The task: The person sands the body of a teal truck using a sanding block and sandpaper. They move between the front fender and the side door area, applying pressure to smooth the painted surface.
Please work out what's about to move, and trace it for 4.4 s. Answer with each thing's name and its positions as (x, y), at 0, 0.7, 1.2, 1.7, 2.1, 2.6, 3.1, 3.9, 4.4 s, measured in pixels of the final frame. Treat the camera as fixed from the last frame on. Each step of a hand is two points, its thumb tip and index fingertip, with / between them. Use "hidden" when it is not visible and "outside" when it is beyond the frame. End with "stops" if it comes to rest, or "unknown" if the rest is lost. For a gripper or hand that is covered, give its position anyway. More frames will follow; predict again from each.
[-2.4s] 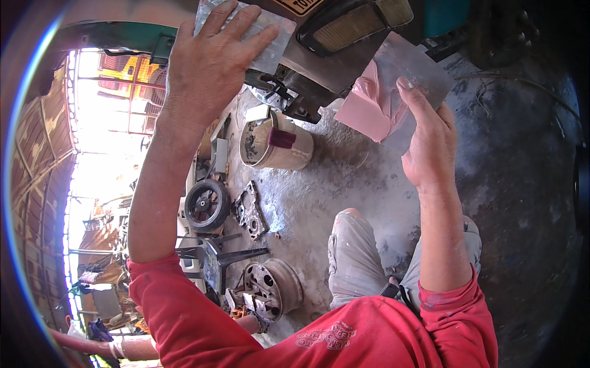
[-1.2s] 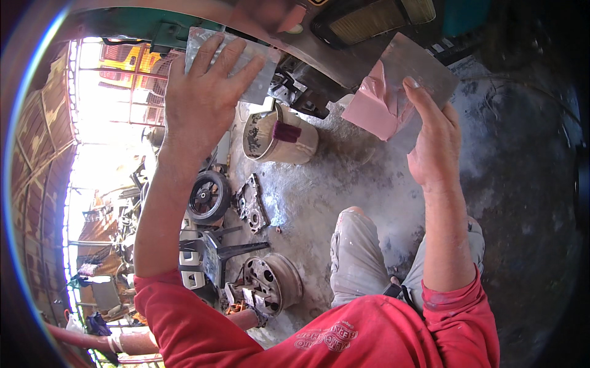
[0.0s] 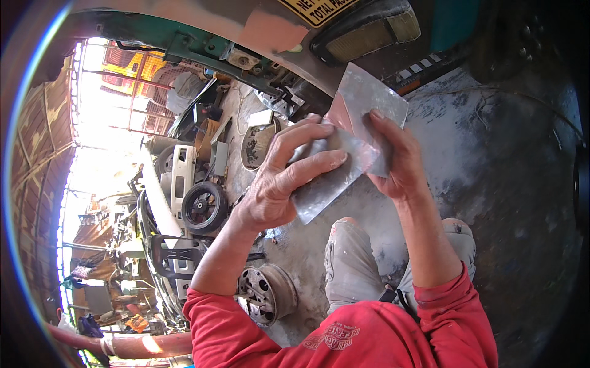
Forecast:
small metal putty spreader: (327, 171) (252, 36) (258, 56) (234, 46) (237, 49) (281, 136) (247, 65) (259, 59) (243, 41)
metal plate with pink body filler: (367, 115) (376, 113) (373, 113) (369, 114) (366, 115) (364, 117) (389, 107) stops
left hand: (319, 178)/(337, 148) (246, 51)/(282, 27) (250, 73)/(283, 53) (221, 58)/(249, 28) (228, 60)/(248, 32) (287, 141)/(285, 94) (239, 86)/(283, 55) (252, 78)/(291, 53) (239, 60)/(280, 30)
right hand: (378, 108)/(364, 103) (391, 106)/(384, 100) (385, 106)/(380, 99) (382, 107)/(380, 99) (379, 107)/(379, 100) (379, 109)/(372, 101) (409, 99)/(398, 91) (406, 101)/(399, 95) (403, 97)/(398, 91)

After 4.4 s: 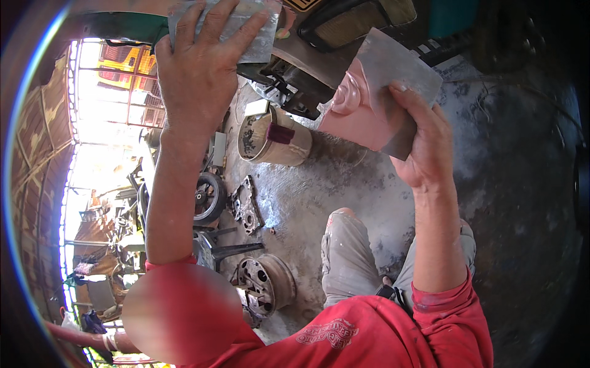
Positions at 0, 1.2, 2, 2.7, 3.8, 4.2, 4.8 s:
small metal putty spreader: (225, 30) (242, 59) (296, 174) (250, 130) (244, 12) (235, 42) (274, 155)
metal plate with pink body filler: (379, 95) (383, 96) (372, 113) (419, 80) (411, 75) (406, 79) (367, 107)
left hand: (222, 50)/(263, 16) (237, 75)/(274, 44) (300, 190)/(307, 162) (249, 158)/(251, 107) (274, 43)/(293, 13) (258, 73)/(274, 45) (290, 174)/(279, 137)
right hand: (397, 83)/(393, 77) (400, 88)/(395, 80) (380, 97)/(381, 101) (440, 75)/(430, 68) (426, 71)/(418, 63) (424, 69)/(419, 67) (383, 98)/(376, 95)

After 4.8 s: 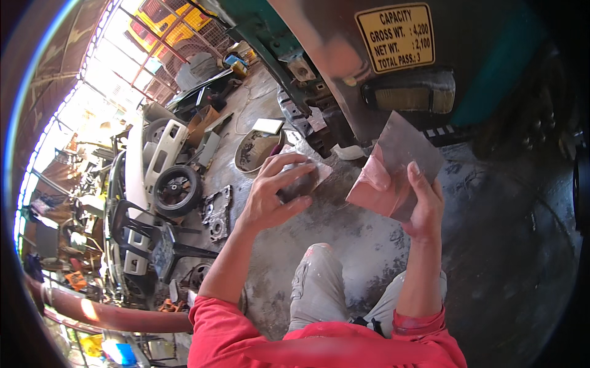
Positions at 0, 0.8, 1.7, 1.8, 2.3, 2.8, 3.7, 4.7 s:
small metal putty spreader: (302, 180) (239, 7) (237, 20) (221, 12) (214, 12) outside outside (263, 46)
metal plate with pink body filler: (394, 167) (424, 130) (439, 132) (443, 131) (453, 133) (443, 128) (448, 130) (449, 132)
left hand: (310, 201)/(313, 167) (259, 43)/(273, 10) (255, 50)/(271, 19) (247, 41)/(259, 11) (234, 36)/(244, 3) (287, 29)/outside (258, 23)/outside (274, 79)/(290, 55)
right hand: (409, 166)/(402, 160) (440, 138)/(434, 125) (455, 134)/(455, 126) (459, 134)/(458, 126) (476, 135)/(464, 125) (465, 129)/(460, 122) (465, 137)/(465, 120) (467, 140)/(467, 124)

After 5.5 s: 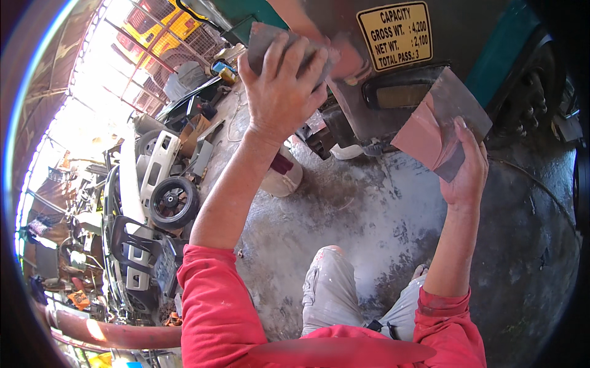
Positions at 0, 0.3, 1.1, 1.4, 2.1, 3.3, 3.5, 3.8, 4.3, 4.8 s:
small metal putty spreader: (290, 55) (245, 48) (245, 70) (337, 151) (299, 205) (298, 214) (288, 196) (315, 153) (315, 121) (307, 103)
metal plate with pink body filler: (442, 124) (447, 124) (445, 124) (405, 121) (351, 176) (326, 183) (350, 163) (455, 119) (472, 125) (478, 127)
left hand: (319, 83)/(320, 55) (276, 67)/(279, 32) (274, 101)/(270, 63) (335, 207)/(352, 143) (307, 231)/(313, 203) (311, 229)/(301, 206) (309, 214)/(295, 189) (337, 173)/(332, 147) (351, 123)/(339, 105) (338, 119)/(338, 100)
right hand: (464, 127)/(453, 117) (468, 125)/(461, 117) (469, 119)/(461, 116) (421, 127)/(406, 119) (362, 165)/(344, 161) (326, 180)/(323, 180) (351, 159)/(345, 159) (471, 116)/(463, 107) (482, 137)/(484, 118) (488, 140)/(488, 119)

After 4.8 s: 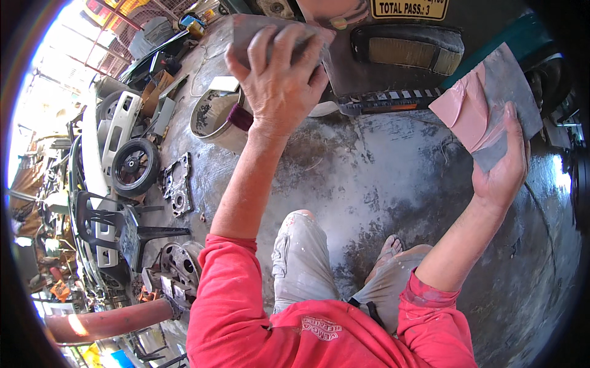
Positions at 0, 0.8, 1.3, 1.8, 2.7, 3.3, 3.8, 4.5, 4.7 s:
small metal putty spreader: (279, 46) (279, 62) (334, 95) (281, 28) (287, 43) (201, 152) (182, 279) (51, 109) (62, 76)
metal plate with pink body filler: (486, 107) (477, 106) (472, 105) (479, 104) (482, 104) (329, 147) (261, 233) (61, 95) (79, 56)
left hand: (316, 68)/(320, 46) (312, 86)/(314, 61) (339, 132)/(343, 91) (322, 64)/(336, 28) (322, 74)/(336, 45) (197, 178)/(198, 140) (181, 288)/(182, 276) (49, 119)/(50, 104) (61, 82)/(62, 71)
right hand: (495, 125)/(499, 102) (485, 118)/(489, 102) (495, 112)/(486, 97) (495, 115)/(491, 99) (486, 117)/(494, 95) (345, 137)/(334, 129) (257, 223)/(262, 226) (59, 88)/(66, 94) (76, 56)/(81, 60)

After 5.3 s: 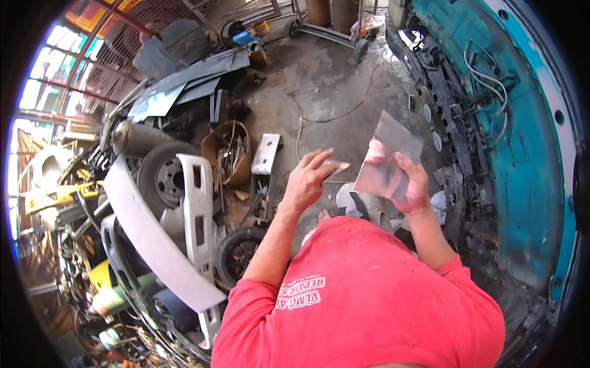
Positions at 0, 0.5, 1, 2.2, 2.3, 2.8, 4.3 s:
small metal putty spreader: (334, 168) (274, 94) (250, 68) outside outside outside outside
metal plate with pink body filler: (388, 157) (332, 3) outside outside outside outside outside
left hand: (317, 175)/(336, 160) (269, 165)/(268, 169) (252, 64)/(251, 69) outside outside outside outside
right hand: (399, 153)/(386, 144) outside outside outside outside outside outside

